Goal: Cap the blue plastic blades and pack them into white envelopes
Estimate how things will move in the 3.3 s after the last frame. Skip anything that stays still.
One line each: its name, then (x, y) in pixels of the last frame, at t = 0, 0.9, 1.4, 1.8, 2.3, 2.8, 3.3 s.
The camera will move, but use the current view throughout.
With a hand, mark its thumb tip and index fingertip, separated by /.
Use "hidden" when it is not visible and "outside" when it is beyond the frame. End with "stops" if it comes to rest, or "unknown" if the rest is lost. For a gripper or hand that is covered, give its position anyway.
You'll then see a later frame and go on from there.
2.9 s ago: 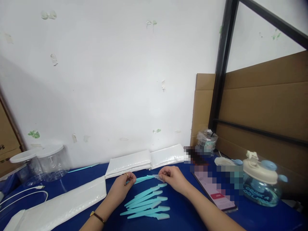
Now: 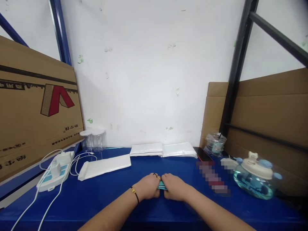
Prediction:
white padded envelope: (105, 166) (105, 166) (105, 166) (105, 166) (114, 155) (135, 155) (162, 155)
bunch of blue plastic blades: (162, 185) (154, 172) (161, 177) (178, 162) (183, 160) (175, 147) (166, 127)
left hand: (157, 191)/(160, 187) (162, 169)/(159, 177) (164, 184)/(162, 182) (118, 176)/(120, 152) (117, 145)/(115, 139) unknown
right hand: (167, 191)/(164, 184) (145, 159)/(146, 154) (159, 163)/(158, 172) (172, 156)/(172, 156) (176, 151)/(175, 158) (168, 140)/(160, 145) (156, 130)/(157, 130)

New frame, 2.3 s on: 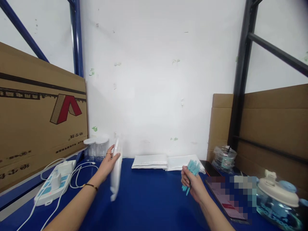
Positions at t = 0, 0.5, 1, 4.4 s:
white padded envelope: (116, 167) (137, 168) (168, 170) hidden
bunch of blue plastic blades: (191, 176) (184, 162) (172, 139) hidden
right hand: (183, 166)/(182, 173) (176, 155)/(167, 159) (162, 142)/(163, 142) unknown

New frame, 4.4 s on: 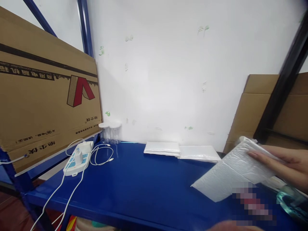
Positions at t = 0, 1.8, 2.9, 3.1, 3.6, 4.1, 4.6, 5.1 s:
white padded envelope: (162, 147) (162, 142) (164, 153) (159, 151) (150, 140) (126, 156) stops
bunch of blue plastic blades: hidden hidden (184, 175) (180, 174) (176, 175) (173, 176) (180, 178) (180, 178)

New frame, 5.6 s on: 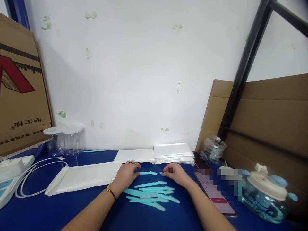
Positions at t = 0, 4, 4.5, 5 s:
blue plastic blade: hidden hidden (153, 184) (145, 173)
translucent blade cap: hidden hidden (166, 183) (167, 174)
right hand: (165, 174)/(165, 173) (195, 177)/(190, 174) (165, 183)/(166, 183) (169, 177)/(170, 178)

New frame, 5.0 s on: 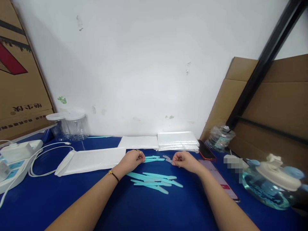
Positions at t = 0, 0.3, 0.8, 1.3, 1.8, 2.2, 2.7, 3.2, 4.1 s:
blue plastic blade: (148, 159) (154, 165) hidden hidden hidden hidden hidden hidden hidden
blue plastic blade: (158, 175) (158, 176) (158, 166) (151, 164) (155, 166) hidden hidden hidden hidden
translucent blade cap: (172, 178) (173, 178) (170, 169) (170, 162) hidden hidden hidden hidden hidden
blue plastic blade: hidden hidden hidden (162, 180) (158, 170) (154, 165) (153, 165) (153, 165) hidden
translucent blade cap: hidden hidden hidden (176, 186) (171, 169) (170, 165) (171, 165) hidden hidden
blue plastic blade: hidden hidden hidden hidden hidden (146, 179) (146, 176) (151, 160) hidden
left hand: (144, 161)/(144, 163) (149, 165)/(148, 163) (151, 163)/(148, 165) (142, 157)/(141, 157) (149, 165)/(148, 170) (146, 163)/(145, 165) (142, 179)/(141, 177) (145, 165)/(145, 165) (153, 184)/(149, 175)
right hand: (172, 164)/(173, 164) (172, 176)/(173, 171) (170, 170)/(171, 170) (173, 168)/(174, 166) (172, 170)/(173, 170) (171, 166)/(172, 166) (170, 162)/(170, 164) (167, 162)/(169, 165) (168, 183)/(169, 177)

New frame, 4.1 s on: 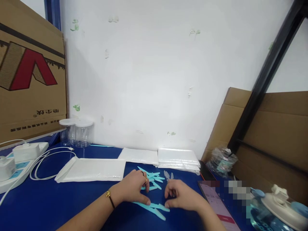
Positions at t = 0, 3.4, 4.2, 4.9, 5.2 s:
blue plastic blade: hidden hidden (155, 197) (154, 184) (155, 199)
translucent blade cap: hidden (173, 180) (169, 180) (167, 181) (163, 198)
left hand: (150, 203)/(148, 192) (171, 230)/(175, 217) (148, 196)/(149, 197) (148, 186)/(147, 188) (151, 201)/(149, 202)
right hand: (167, 203)/(168, 197) (175, 180)/(174, 181) (172, 181)/(172, 180) (170, 182)/(169, 181) (167, 204)/(167, 200)

